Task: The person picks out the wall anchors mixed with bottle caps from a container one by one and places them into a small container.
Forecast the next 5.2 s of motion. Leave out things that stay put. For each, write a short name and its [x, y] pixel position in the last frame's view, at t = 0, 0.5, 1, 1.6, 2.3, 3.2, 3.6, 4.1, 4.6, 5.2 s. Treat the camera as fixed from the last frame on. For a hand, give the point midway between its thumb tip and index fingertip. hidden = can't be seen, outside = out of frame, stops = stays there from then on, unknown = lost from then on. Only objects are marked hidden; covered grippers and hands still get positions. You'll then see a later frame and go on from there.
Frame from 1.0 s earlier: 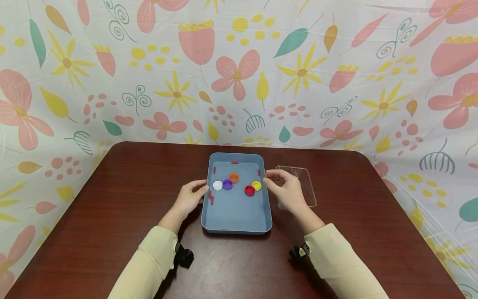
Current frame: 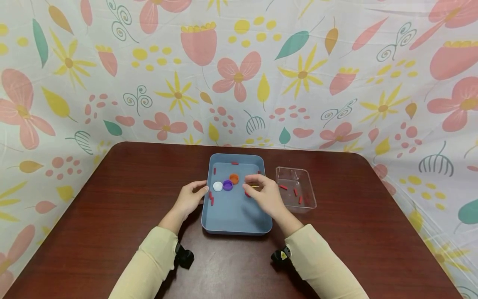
red wall anchor: [212, 201] [212, 201] [212, 201] [212, 201] [212, 201] [212, 201] [212, 201] [213, 200] [218, 197] [227, 194]
right hand: [251, 182] [240, 185] [230, 192] [222, 198] [219, 200] [218, 203] [218, 204] [219, 203] [223, 198] [233, 195]

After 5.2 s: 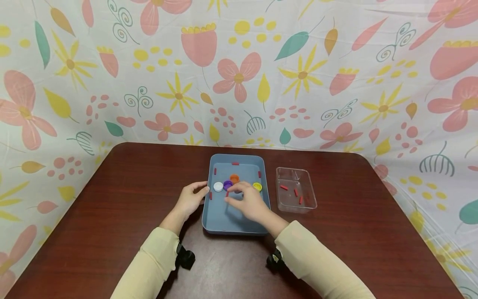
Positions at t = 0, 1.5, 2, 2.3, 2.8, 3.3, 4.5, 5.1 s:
red wall anchor: [228, 194] [259, 184] [273, 180] [282, 179] [293, 178] [290, 200] stops
right hand: [234, 195] [266, 185] [280, 181] [288, 179] [299, 179] [301, 179] [272, 176] [254, 179]

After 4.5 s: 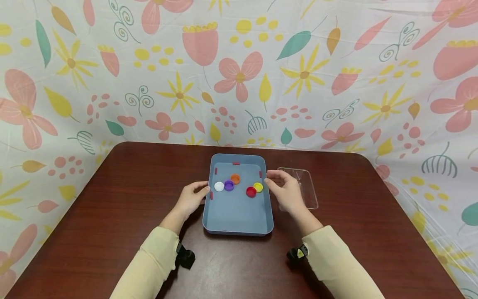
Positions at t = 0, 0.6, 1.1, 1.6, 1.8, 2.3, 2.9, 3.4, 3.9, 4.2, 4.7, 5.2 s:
red wall anchor: [261, 174] hidden hidden hidden hidden hidden hidden hidden [254, 172] [248, 175] [246, 178] [246, 180]
right hand: [273, 176] [255, 179] [258, 169] [258, 165] [258, 165] [256, 167] [257, 169] [256, 167] [257, 170] [253, 174] [251, 176] [251, 180]

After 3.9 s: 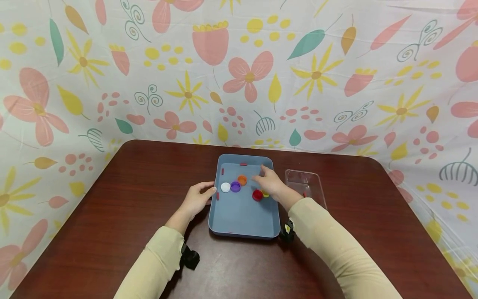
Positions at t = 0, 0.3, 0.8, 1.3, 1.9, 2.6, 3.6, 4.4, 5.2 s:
red wall anchor: [261, 174] [255, 177] [253, 180] [253, 181] [249, 180] [252, 173] [267, 172] [291, 174] [295, 201]
right hand: [265, 172] [261, 176] [259, 177] [258, 181] [255, 181] [256, 174] [272, 174] [297, 174] [310, 177]

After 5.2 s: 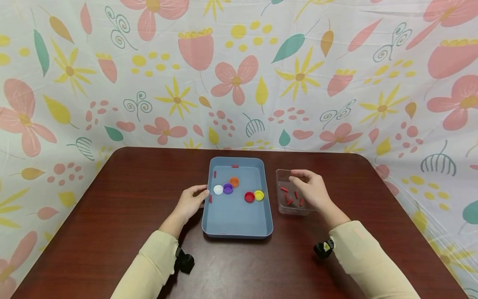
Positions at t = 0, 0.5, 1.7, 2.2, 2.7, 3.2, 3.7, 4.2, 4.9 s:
right hand: [298, 175] [293, 174] [261, 163] [248, 159] [244, 160] [243, 158] [245, 160] [242, 164] [244, 168]

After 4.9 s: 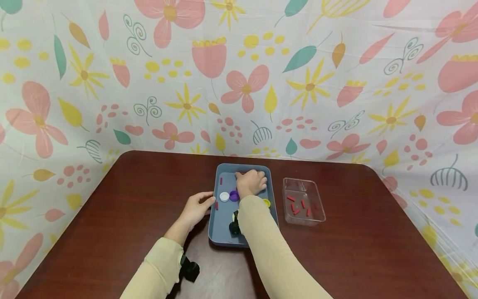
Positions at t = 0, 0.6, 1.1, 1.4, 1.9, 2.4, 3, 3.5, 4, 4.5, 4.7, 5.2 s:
red wall anchor: hidden [239, 175] [240, 174] [241, 172] [241, 165] [243, 161] [245, 160] [249, 165] [258, 172] [277, 176] [285, 178] [302, 182]
right hand: [250, 174] [252, 175] [250, 174] [249, 172] [246, 165] [247, 161] [248, 160] [254, 167] [264, 173] [283, 177] [291, 179] [308, 183]

